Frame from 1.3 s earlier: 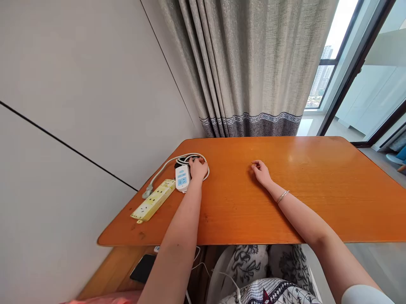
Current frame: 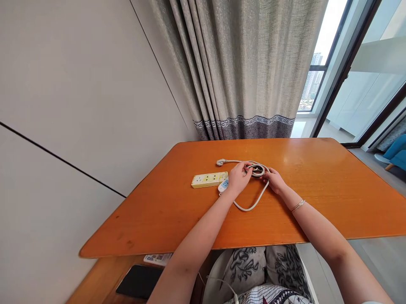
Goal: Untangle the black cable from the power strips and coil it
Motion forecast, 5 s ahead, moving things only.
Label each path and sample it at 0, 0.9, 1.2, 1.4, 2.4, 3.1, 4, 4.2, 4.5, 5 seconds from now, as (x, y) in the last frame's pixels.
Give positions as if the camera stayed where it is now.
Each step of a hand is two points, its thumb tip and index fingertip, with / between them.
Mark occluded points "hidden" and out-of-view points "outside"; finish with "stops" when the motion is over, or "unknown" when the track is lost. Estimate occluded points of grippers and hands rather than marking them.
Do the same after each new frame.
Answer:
yellow power strip: (210, 179) (209, 179) (209, 179) (209, 179) (209, 179) (209, 179) (209, 179) (209, 179) (204, 181) (201, 181)
white power strip with white cord: (223, 187) (218, 190) (216, 191) (216, 192) (217, 189) (223, 190) (231, 193) (232, 194) (231, 193) (234, 196)
black cable with plug: (256, 170) (250, 173) (251, 174) (251, 175) (251, 171) (260, 174) (284, 175) (280, 174) (274, 174) (272, 173)
left hand: (250, 168)/(251, 166) (247, 170)/(244, 167) (244, 168)/(241, 171) (244, 170)/(243, 170) (244, 169)/(242, 167) (253, 172)/(248, 169) (253, 182)/(257, 182) (240, 170)/(245, 168) (233, 173)/(238, 172) (236, 178)/(239, 177)
right hand: (262, 175)/(262, 170) (256, 178)/(256, 169) (255, 176)/(256, 170) (255, 174)/(258, 173) (254, 178)/(257, 172) unknown

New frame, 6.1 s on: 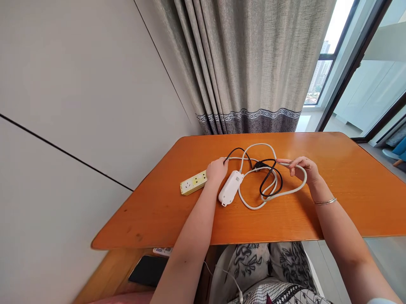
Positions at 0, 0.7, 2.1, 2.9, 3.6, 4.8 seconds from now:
yellow power strip: (194, 182) (198, 182) (246, 167) (259, 176) (254, 180) (245, 175)
black cable with plug: (262, 170) (266, 168) (258, 134) (272, 146) (275, 152) (236, 116)
left hand: (227, 160)/(227, 163) (231, 161)/(231, 165) (247, 129)/(247, 141) (267, 142)/(263, 153) (264, 144)/(256, 159) (199, 119)/(205, 137)
right hand: (295, 162)/(292, 166) (277, 155)/(268, 158) (263, 160)/(263, 160) (263, 154)/(261, 150) (276, 142)/(272, 138) (290, 129)/(287, 122)

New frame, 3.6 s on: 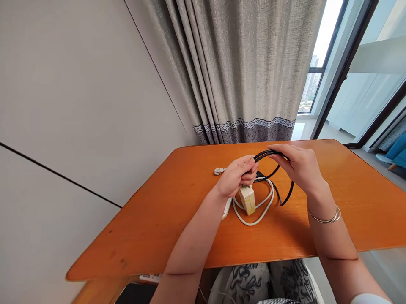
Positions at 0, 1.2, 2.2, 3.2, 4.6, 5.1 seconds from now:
yellow power strip: (247, 199) (240, 189) (241, 186) (245, 192) (250, 218) (248, 212)
black cable with plug: (270, 164) (230, 129) (230, 143) (237, 150) (264, 169) (263, 170)
left hand: (258, 158)/(251, 172) (192, 133)/(198, 152) (205, 134)/(218, 161) (240, 154)/(246, 168) (248, 149)/(249, 170) (258, 155)/(253, 170)
right hand: (271, 153)/(267, 149) (284, 141)/(281, 133) (252, 178)/(246, 165) (247, 187)/(240, 176) (272, 155)/(258, 145) (272, 154)/(257, 148)

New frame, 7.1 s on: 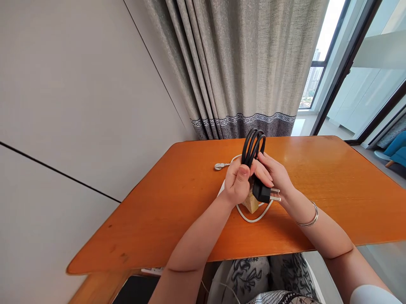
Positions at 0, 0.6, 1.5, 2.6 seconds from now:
black cable with plug: (253, 152) (248, 149) (261, 160) (265, 153)
left hand: (247, 164)/(246, 178) (226, 147)/(240, 170) (245, 146)/(246, 164) (264, 167)/(263, 151)
right hand: (255, 151)/(248, 158) (252, 160)/(253, 156) (269, 144)/(269, 155) (284, 132)/(283, 152)

